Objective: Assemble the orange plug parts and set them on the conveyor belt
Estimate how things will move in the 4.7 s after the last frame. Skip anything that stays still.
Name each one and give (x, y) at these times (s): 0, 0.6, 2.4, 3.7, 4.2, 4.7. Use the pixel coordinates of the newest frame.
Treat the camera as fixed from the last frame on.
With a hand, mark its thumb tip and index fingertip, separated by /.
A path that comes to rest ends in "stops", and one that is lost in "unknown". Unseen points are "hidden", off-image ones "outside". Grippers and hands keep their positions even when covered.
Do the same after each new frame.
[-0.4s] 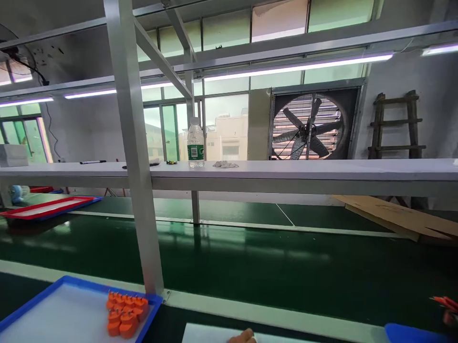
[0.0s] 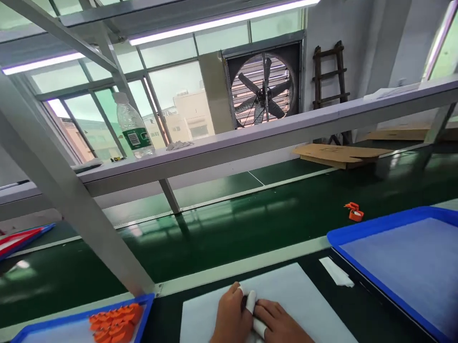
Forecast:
orange plug adapter: (354, 212) (354, 212) (273, 282) outside outside (251, 316)
left hand: (248, 298)/(250, 307) (248, 294)/(251, 302) (262, 307)/(258, 289) (251, 334)/(250, 320) outside/(254, 322) outside/(259, 330)

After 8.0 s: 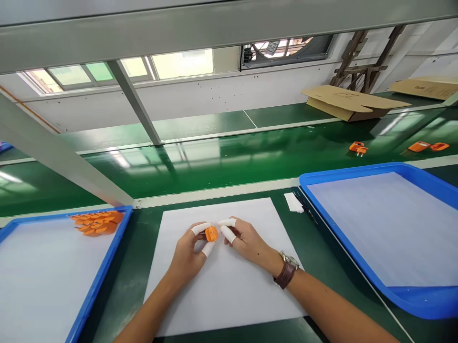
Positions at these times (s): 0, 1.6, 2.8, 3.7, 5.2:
orange plug adapter: (211, 233) (51, 243) hidden hidden hidden
orange plug adapter: (358, 148) (358, 148) (358, 148) (358, 148) (234, 170)
left hand: (211, 241)/(212, 225) (64, 242)/(58, 235) (72, 234)/(47, 223) (206, 223)/(222, 210) (207, 227)/(212, 222)
right hand: (225, 228)/(216, 228) (236, 251)/(225, 259) (232, 250)/(223, 254) (225, 247)/(225, 253) (239, 170)/(241, 163)

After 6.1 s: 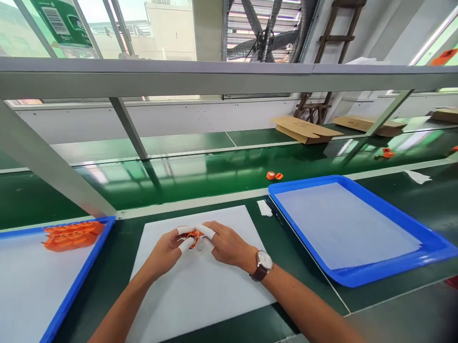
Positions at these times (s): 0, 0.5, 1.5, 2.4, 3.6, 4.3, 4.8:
orange plug adapter: (193, 236) (191, 225) (176, 230) (181, 230) (110, 240) (6, 259) hidden
left hand: (194, 239)/(199, 230) (194, 244)/(196, 235) (193, 245)/(194, 230) (195, 248)/(198, 242) (142, 236)/(135, 224) (37, 255)/(35, 248) (130, 204)/(130, 194)
right hand: (217, 240)/(197, 231) (210, 242)/(198, 237) (204, 240)/(202, 233) (204, 244)/(197, 239) (205, 252)/(194, 251) (207, 254)/(196, 258) (208, 251)/(199, 256)

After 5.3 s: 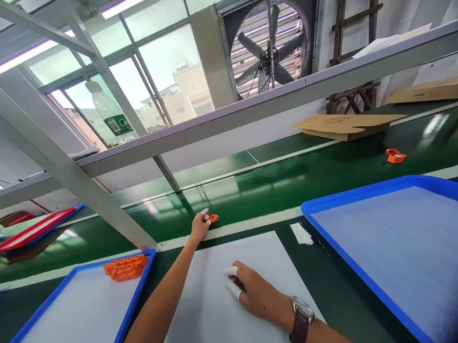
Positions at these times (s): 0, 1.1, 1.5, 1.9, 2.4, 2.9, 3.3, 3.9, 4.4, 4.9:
orange plug adapter: (210, 218) (208, 277) (212, 272) (214, 275) (218, 273) (219, 272) (220, 274) (221, 272) (225, 273) (220, 266)
left hand: (213, 220)/(210, 210) (218, 281)/(220, 269) (222, 282)/(222, 270) (222, 281)/(223, 271) (224, 285)/(225, 268) (227, 286)/(226, 271) (225, 286)/(225, 272) (225, 283)/(227, 271) (226, 284)/(229, 271) (222, 279)/(221, 265)
right hand: (235, 286)/(225, 279) (225, 285)/(223, 268) (227, 279)/(227, 268) (229, 283)/(225, 275) (231, 281)/(226, 272) (231, 280)/(226, 273) (232, 282)/(227, 275) (231, 280)/(227, 276) (232, 280)/(230, 276) (236, 259)/(229, 264)

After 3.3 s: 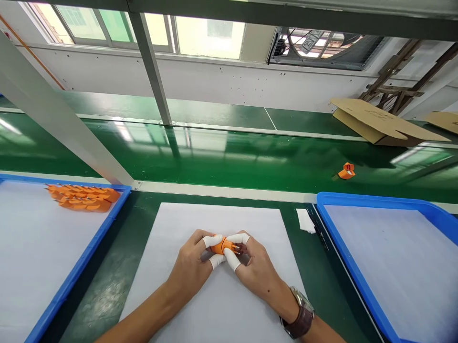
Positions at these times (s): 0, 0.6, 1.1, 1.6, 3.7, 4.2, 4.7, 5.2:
orange plug adapter: (223, 247) (224, 245) (228, 247) (222, 238) (32, 213) hidden hidden hidden
orange plug adapter: (346, 171) (346, 171) (346, 171) (346, 171) (346, 171) (346, 171) (277, 162) (332, 244)
left hand: (218, 252)/(223, 240) (219, 250)/(226, 240) (220, 251)/(229, 241) (217, 247)/(218, 230) (9, 208)/(2, 202) (193, 188)/(192, 174) (259, 170)/(250, 161) (236, 215)/(231, 194)
right hand: (229, 252)/(225, 244) (229, 250)/(226, 245) (229, 250)/(228, 246) (245, 233)/(232, 234) (225, 260)/(220, 264) (230, 259)/(224, 262) (225, 257)/(225, 257) (230, 257)/(230, 263)

